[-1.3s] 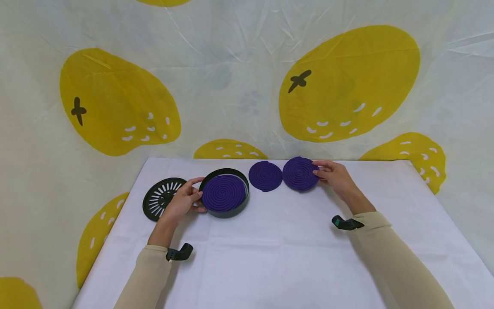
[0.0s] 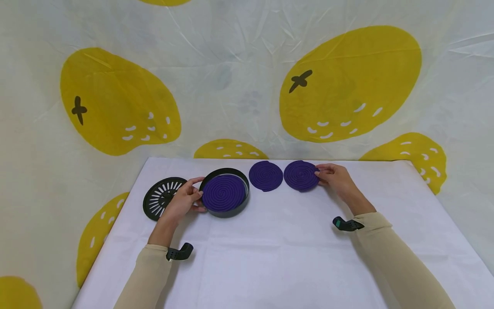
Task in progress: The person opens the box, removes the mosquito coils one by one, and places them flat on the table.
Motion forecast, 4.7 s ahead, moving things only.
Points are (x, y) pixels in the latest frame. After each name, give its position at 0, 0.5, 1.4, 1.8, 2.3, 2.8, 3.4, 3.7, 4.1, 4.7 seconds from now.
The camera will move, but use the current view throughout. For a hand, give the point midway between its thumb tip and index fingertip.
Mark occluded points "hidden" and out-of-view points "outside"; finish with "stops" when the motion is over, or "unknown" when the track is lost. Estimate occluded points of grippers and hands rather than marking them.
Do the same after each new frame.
right hand: (322, 171) (325, 171) (321, 165) (310, 164) (296, 169) (284, 172) (265, 178) (254, 180) (245, 182) (237, 185)

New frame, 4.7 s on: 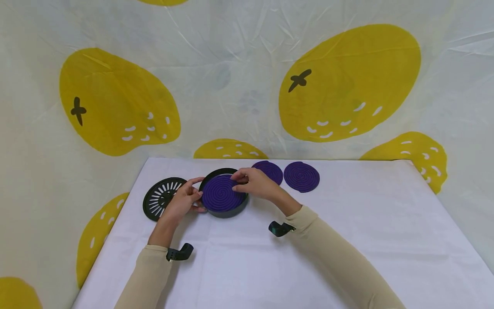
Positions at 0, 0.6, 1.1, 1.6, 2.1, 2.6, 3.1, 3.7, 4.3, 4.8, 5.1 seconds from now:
purple mosquito coil: (224, 193) (223, 192) (221, 193) (221, 192) (226, 189) (229, 186) (233, 182) (239, 180) (250, 178) (258, 178) (263, 180)
right hand: (236, 185) (238, 181) (236, 184) (237, 185) (241, 183) (245, 182) (249, 181) (254, 177) (265, 175) (274, 176) (280, 177)

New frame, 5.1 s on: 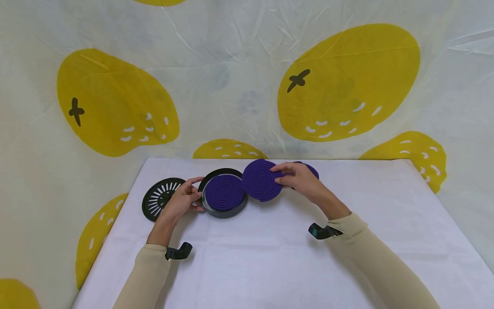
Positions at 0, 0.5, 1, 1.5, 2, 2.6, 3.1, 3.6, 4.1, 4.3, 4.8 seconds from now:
purple mosquito coil: (262, 180) (269, 180) (279, 180) (288, 179) (297, 177) (309, 175) (317, 175) (323, 174) (329, 173) (332, 172) (338, 168)
right hand: (279, 177) (286, 176) (296, 177) (306, 176) (313, 175) (327, 172) (335, 172) (342, 170) (347, 169) (350, 169) (356, 168)

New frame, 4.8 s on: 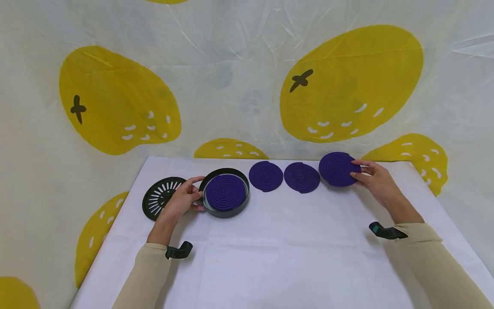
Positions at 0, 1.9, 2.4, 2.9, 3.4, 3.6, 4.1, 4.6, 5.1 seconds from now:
right hand: (358, 169) (362, 174) (363, 172) (362, 173) (362, 173) (362, 173) (364, 170) (360, 165) (346, 164)

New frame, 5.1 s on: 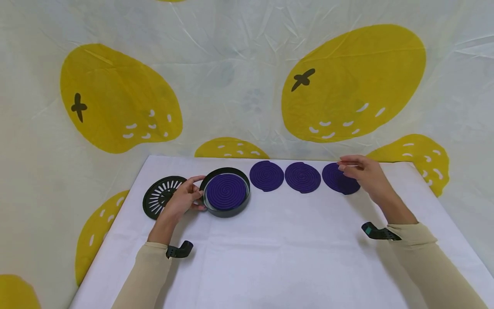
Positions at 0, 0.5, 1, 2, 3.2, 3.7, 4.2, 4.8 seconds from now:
right hand: (347, 164) (327, 162) (306, 164) (269, 170) (240, 176) (234, 180) stops

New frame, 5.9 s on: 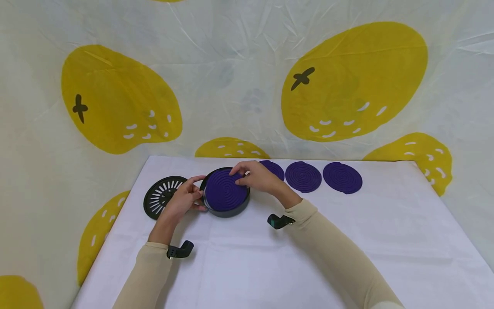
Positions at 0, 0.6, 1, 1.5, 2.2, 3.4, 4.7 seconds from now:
purple mosquito coil: (227, 189) (231, 184) (241, 181) (257, 178) (274, 177) (303, 176) (333, 176)
right hand: (238, 180) (245, 176) (256, 173) (273, 170) (291, 168) (319, 168) (352, 168)

